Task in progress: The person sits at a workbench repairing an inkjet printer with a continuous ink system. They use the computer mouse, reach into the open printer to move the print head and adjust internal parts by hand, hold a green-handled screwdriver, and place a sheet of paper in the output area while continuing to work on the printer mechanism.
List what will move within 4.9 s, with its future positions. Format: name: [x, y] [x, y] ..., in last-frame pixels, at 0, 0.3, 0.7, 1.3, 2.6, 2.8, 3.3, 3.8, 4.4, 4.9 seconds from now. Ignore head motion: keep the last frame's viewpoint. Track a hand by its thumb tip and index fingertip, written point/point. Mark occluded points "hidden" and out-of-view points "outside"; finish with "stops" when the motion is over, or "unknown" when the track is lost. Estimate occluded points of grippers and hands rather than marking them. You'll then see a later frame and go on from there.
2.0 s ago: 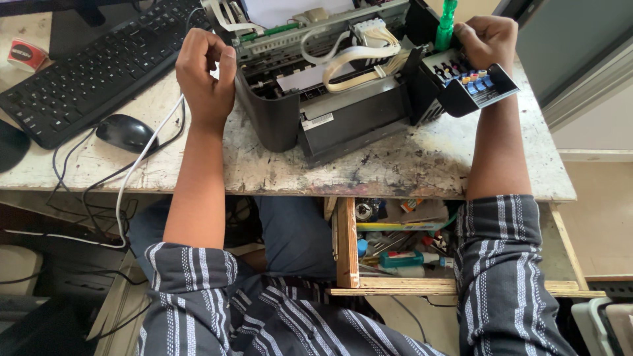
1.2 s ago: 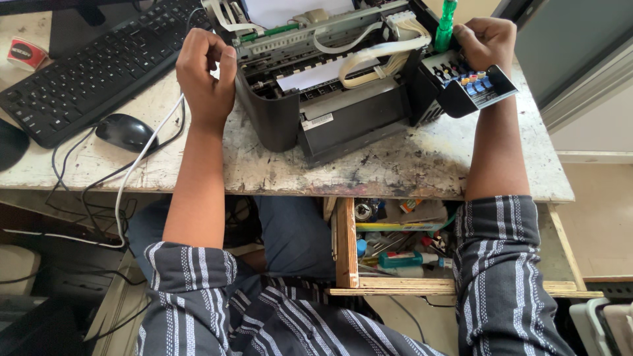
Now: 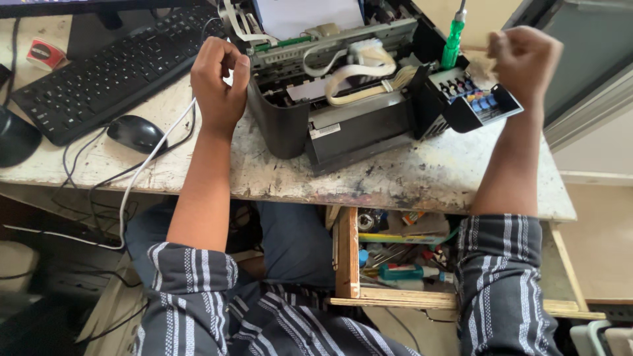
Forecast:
right hand: [503, 38]/[498, 43] [604, 15]/[581, 27] [535, 324]/[553, 307] [465, 253]/[502, 269] [502, 39]/[500, 40] [488, 43]/[489, 42] [479, 49]/[476, 53] [471, 54]/[468, 55] [468, 53]/[464, 55] [467, 54]/[463, 55]

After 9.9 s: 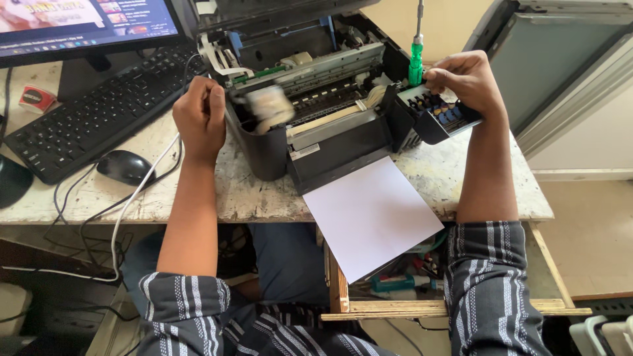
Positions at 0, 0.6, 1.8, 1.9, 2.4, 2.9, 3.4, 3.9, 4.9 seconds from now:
left hand: [217, 86]/[217, 96] [213, 82]/[215, 94] [210, 76]/[211, 93] [210, 76]/[211, 92] [208, 84]/[204, 96] [188, 129]/[181, 132] [80, 172]/[108, 137] [56, 200]/[78, 170] [85, 198]/[97, 162]
right hand: [432, 72]/[429, 73] [431, 72]/[428, 73] [441, 62]/[441, 71] [440, 64]/[440, 72] [437, 68]/[437, 74] [438, 65]/[441, 66] [120, 216]/[131, 196] [94, 155]/[87, 146] [125, 177]/[104, 163]

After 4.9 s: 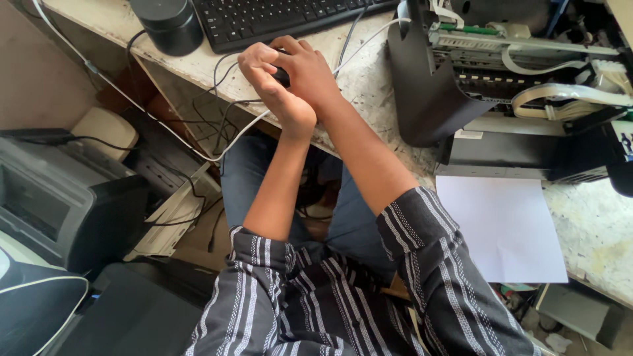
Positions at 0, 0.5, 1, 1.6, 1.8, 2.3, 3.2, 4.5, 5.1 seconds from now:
left hand: [266, 86]/[276, 55] [271, 80]/[283, 61] [276, 71]/[288, 61] [274, 69]/[288, 56] [275, 69]/[289, 57] [275, 66]/[290, 56] [275, 67]/[291, 55] [273, 65]/[289, 56] [270, 63]/[287, 60]
right hand: [274, 79]/[264, 57] [272, 79]/[268, 60] [275, 75]/[270, 62] [269, 74]/[265, 58] [270, 77]/[264, 65] [265, 77]/[258, 69] [268, 75]/[263, 68] [271, 75]/[270, 62] [271, 72]/[270, 53]

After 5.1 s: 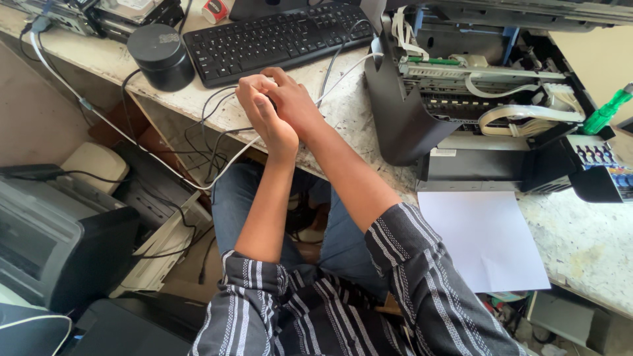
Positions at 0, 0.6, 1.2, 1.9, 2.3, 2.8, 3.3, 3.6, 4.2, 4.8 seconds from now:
left hand: [257, 96]/[273, 93] [260, 94]/[277, 92] [259, 97]/[275, 93] [272, 94]/[283, 105] [281, 92]/[288, 103] [330, 102]/[322, 113] [385, 44]/[373, 56] [379, 58]/[366, 66] stops
right hand: [258, 104]/[257, 87] [260, 101]/[260, 87] [264, 86]/[262, 55] [347, 46]/[318, 35] outside outside outside outside [609, 126]/[607, 146] [607, 120]/[598, 135]

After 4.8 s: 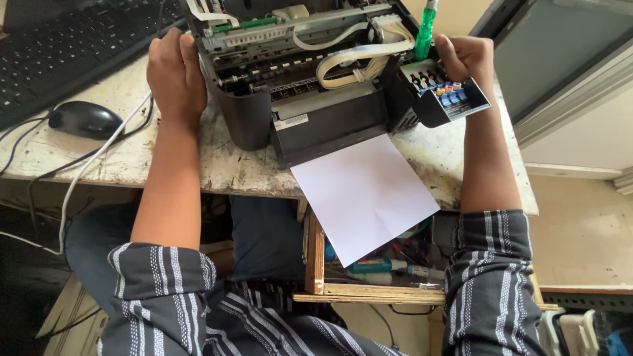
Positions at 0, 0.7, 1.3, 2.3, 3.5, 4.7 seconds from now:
left hand: [187, 36]/[190, 49] [183, 35]/[190, 30] [188, 29]/[191, 47] [185, 27]/[192, 49] stops

